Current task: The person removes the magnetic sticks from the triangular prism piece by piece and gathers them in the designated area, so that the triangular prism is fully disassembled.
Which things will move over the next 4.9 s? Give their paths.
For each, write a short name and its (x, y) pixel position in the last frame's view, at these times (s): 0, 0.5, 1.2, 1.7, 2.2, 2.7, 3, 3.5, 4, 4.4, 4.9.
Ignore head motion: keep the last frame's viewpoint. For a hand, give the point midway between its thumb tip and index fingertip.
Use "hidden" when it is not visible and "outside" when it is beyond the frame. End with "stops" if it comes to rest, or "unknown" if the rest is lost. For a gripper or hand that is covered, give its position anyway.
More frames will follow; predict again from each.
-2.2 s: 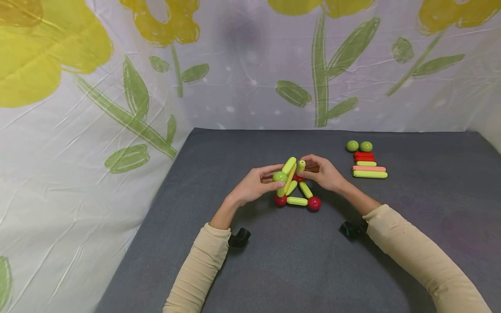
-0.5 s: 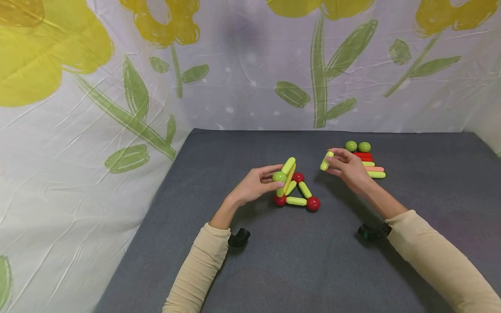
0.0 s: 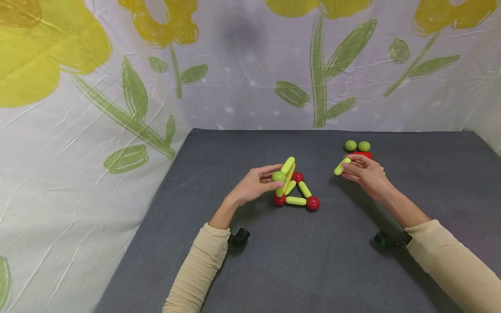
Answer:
short lime magnetic stick: (342, 166) (352, 172) (363, 179) (369, 179) stops
right hand: (336, 162) (348, 168) (359, 177) (365, 178) (368, 176) (360, 172) (342, 171) (309, 171) (289, 169) (284, 167) (282, 165)

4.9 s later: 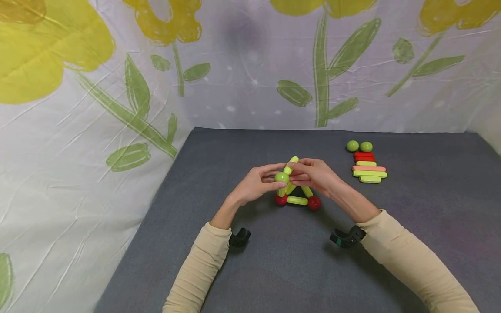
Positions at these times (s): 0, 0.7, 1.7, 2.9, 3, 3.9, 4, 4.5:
short lime magnetic stick: (291, 165) (302, 161) (340, 168) (369, 184) stops
right hand: (284, 164) (295, 158) (336, 163) (362, 181) (363, 182) (371, 182) stops

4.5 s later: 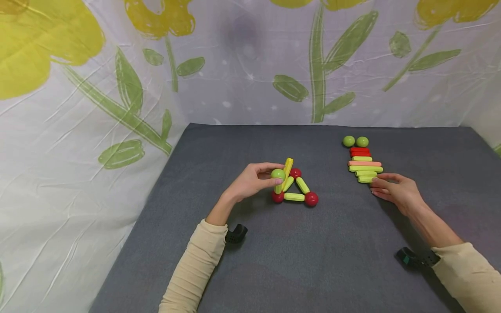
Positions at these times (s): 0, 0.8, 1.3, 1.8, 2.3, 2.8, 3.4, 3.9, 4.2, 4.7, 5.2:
long yellow magnetic stick: (287, 171) (287, 171) (287, 171) (287, 171) (286, 168) (291, 165) (303, 161) (316, 163) (327, 167) (348, 174) (363, 180)
right hand: (365, 176) (346, 170) (312, 167) (282, 169) (277, 168) (285, 158) (300, 154) (312, 154) (323, 157) (342, 162) (361, 169)

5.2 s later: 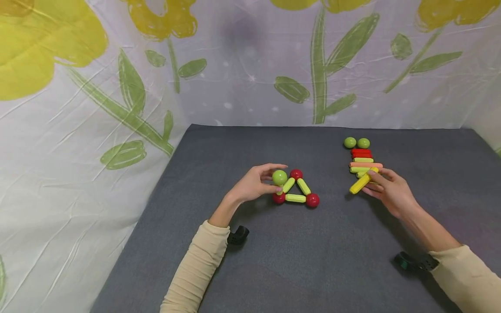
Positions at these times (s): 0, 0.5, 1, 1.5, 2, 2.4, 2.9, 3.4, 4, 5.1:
long yellow magnetic stick: (364, 181) (370, 185) stops
right hand: (362, 170) (371, 177) (373, 183) (375, 184) (377, 182) (372, 180) (326, 187) (314, 183) (288, 167) (272, 172)

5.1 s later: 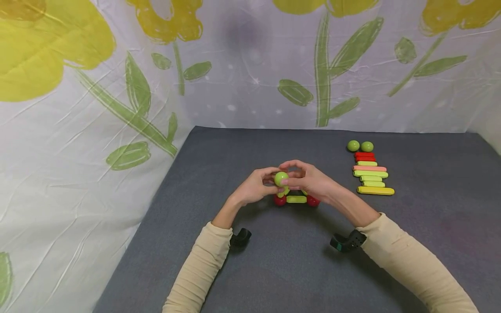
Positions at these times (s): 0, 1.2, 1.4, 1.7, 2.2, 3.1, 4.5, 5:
green magnetic ball: (281, 179) (327, 156) (342, 152) (362, 145) (381, 142) (386, 149) (375, 148) (375, 147)
right hand: (275, 174) (322, 152) (337, 148) (356, 142) (373, 137) (378, 145) (367, 144) (372, 143)

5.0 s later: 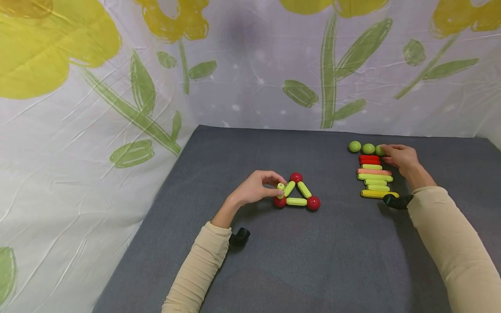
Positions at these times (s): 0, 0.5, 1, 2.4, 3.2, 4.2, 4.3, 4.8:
short lime magnetic stick: (280, 190) (281, 190) (280, 189) (281, 190) (290, 182) (352, 177) (356, 179) (374, 188)
right hand: (377, 146) (383, 144) (371, 136) (274, 192) (284, 179) (343, 174) (348, 175) (369, 186)

